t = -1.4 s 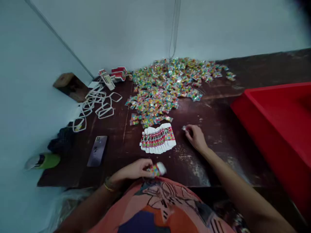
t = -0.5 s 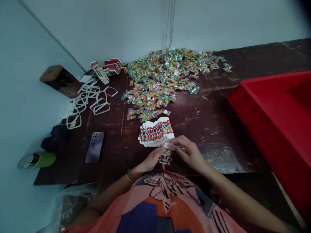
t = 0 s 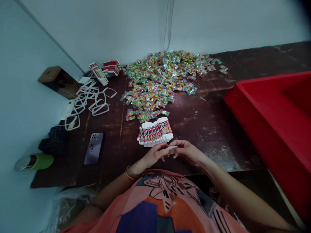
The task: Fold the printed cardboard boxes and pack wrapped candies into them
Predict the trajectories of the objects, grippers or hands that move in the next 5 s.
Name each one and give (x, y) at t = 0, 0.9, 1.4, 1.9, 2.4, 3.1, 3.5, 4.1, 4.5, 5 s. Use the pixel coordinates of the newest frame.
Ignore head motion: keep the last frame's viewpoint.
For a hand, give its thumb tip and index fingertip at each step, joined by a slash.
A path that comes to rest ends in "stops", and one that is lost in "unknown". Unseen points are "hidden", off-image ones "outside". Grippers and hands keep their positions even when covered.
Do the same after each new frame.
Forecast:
colorful printed candy box: (171, 151) (223, 202) hidden hidden hidden hidden hidden hidden hidden hidden
colorful printed candy box: (166, 128) (166, 128) (163, 124) (166, 158) (166, 159) (166, 167) (165, 166) (164, 166) (146, 170) (164, 148)
wrapped candy packet: hidden hidden hidden hidden hidden hidden hidden hidden (169, 103) (184, 160)
left hand: (168, 151)/(172, 149) (164, 147)/(168, 141) (159, 144)/(164, 143) (171, 158)/(171, 158) (168, 156)/(164, 148) (164, 161)/(169, 151) (165, 169)/(170, 154) (165, 164)/(169, 154) (145, 174)/(147, 167) (166, 148)/(167, 146)
right hand: (172, 151)/(170, 148) (202, 173)/(199, 172) (168, 133)/(164, 132) (167, 152)/(168, 150) (172, 153)/(171, 149) (167, 158)/(163, 162) (168, 160)/(162, 160) (168, 153)/(161, 156) (173, 111)/(170, 105) (191, 178)/(184, 165)

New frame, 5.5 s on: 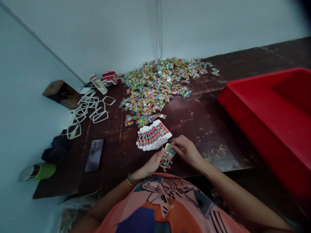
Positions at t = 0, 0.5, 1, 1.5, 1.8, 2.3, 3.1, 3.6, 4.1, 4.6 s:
colorful printed candy box: (167, 158) (166, 155) (165, 151) (179, 161) hidden hidden hidden hidden hidden hidden
colorful printed candy box: (163, 130) (163, 130) (163, 130) (163, 130) (163, 130) (161, 142) (164, 161) (167, 168) (165, 170) (161, 167)
left hand: (165, 149)/(172, 158) (164, 149)/(171, 152) (165, 148)/(171, 145) (169, 153)/(174, 149) (159, 144)/(163, 143) (158, 144)/(159, 138) (168, 158)/(165, 154) (166, 162)/(166, 157) (164, 165)/(170, 159) (163, 165)/(166, 161)
right hand: (173, 144)/(173, 145) (171, 150)/(168, 145) (169, 147)/(165, 144) (184, 158)/(179, 157) (180, 151)/(178, 151) (165, 136)/(165, 138) (167, 157)/(169, 153) (169, 164)/(169, 161) (165, 160)/(161, 161) (162, 126)/(157, 124)

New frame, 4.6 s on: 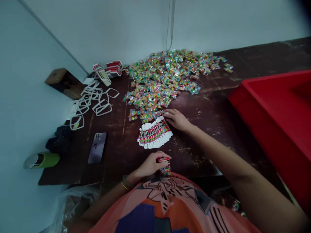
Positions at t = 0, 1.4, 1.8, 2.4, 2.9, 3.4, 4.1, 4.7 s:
colorful printed candy box: (165, 166) (170, 156) (171, 155) (172, 160) hidden hidden hidden hidden
colorful printed candy box: (165, 127) (165, 127) (165, 127) (165, 127) (163, 128) (170, 133) (160, 149) (164, 162)
left hand: (168, 164)/(170, 160) (172, 153)/(176, 153) (171, 154)/(176, 154) (175, 157)/(180, 154) (161, 145)/(164, 144) (162, 147)/(164, 142) (165, 155)/(167, 158) (172, 159)/(169, 152)
right hand: (168, 123)/(163, 120) (177, 154)/(176, 149) (176, 156)/(169, 155) (181, 157)/(174, 152) (167, 135)/(162, 127) (174, 137)/(170, 136) (167, 146)/(163, 141) (168, 157)/(169, 156)

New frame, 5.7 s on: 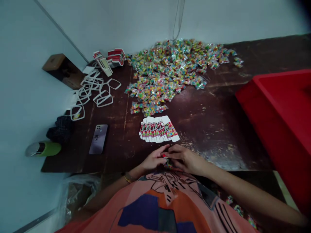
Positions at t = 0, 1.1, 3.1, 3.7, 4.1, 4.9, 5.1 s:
colorful printed candy box: (167, 161) (172, 143) (195, 145) (239, 186) hidden hidden hidden
colorful printed candy box: (171, 129) (171, 129) (171, 129) (171, 129) (168, 129) (172, 146) (172, 156)
left hand: (168, 162)/(172, 146) (172, 145)/(174, 141) (183, 141)/(184, 140) (184, 147)/(189, 147) (164, 141)/(166, 146) (181, 160)/(179, 154) (177, 156)/(171, 145)
right hand: (172, 161)/(163, 159) (194, 150)/(197, 138) (193, 144)/(188, 139) (223, 177)/(222, 182) (176, 141)/(172, 132) (176, 153)/(174, 153) (175, 155)/(171, 149)

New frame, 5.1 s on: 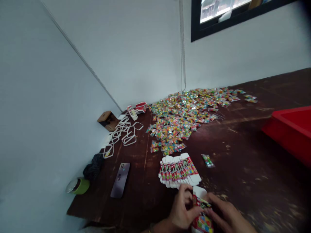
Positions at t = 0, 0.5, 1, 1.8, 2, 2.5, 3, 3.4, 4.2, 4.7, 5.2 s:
colorful printed candy box: (202, 214) (206, 224) (202, 226) (187, 198) (196, 200) (193, 201) (195, 196) (193, 190) hidden hidden hidden
colorful printed candy box: (190, 168) (190, 168) (190, 168) (190, 168) (190, 168) (190, 168) (190, 168) (190, 168) (190, 168) (197, 169) (188, 178)
wrapped candy packet: (207, 161) (207, 161) (207, 161) (202, 204) (200, 188) hidden hidden hidden hidden hidden hidden
left hand: (206, 212)/(198, 194) (201, 208)/(202, 199) (199, 219)/(204, 203) (191, 208)/(191, 196) (204, 212)/(204, 198) (190, 189)/(200, 199) (194, 194)/(200, 195) (194, 190)/(197, 187) (181, 177)/(180, 178) (189, 187)/(194, 194) (197, 192)/(192, 178)
right hand: (204, 210)/(197, 200) (212, 218)/(206, 206) (201, 213)/(196, 213) (208, 204)/(205, 202) (204, 184)/(204, 185) (205, 196)/(200, 189) (201, 198)/(198, 191) (202, 192)/(193, 186) (231, 212)/(220, 200) (198, 177)/(195, 175) (196, 183)/(193, 181)

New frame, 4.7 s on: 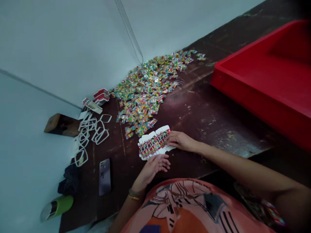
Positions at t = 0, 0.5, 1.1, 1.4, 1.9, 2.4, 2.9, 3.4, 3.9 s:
colorful printed candy box: (168, 137) (160, 148) (171, 166) (175, 172) (176, 173) (174, 175) (172, 174) (158, 159) (170, 158)
left hand: (161, 156)/(167, 158) (168, 156)/(163, 147) (174, 163)/(170, 157) (173, 171)/(171, 167) (171, 166)/(178, 160) (167, 171)/(176, 160) (172, 175)/(174, 162) (158, 166)/(158, 159) (175, 168)/(172, 154)
right hand: (168, 144)/(166, 143) (165, 151)/(163, 150) (171, 159)/(171, 155) (177, 162)/(176, 163) (176, 168)/(174, 169) (170, 167)/(166, 169) (164, 142)/(156, 144) (165, 138)/(164, 138) (171, 148)/(171, 148)

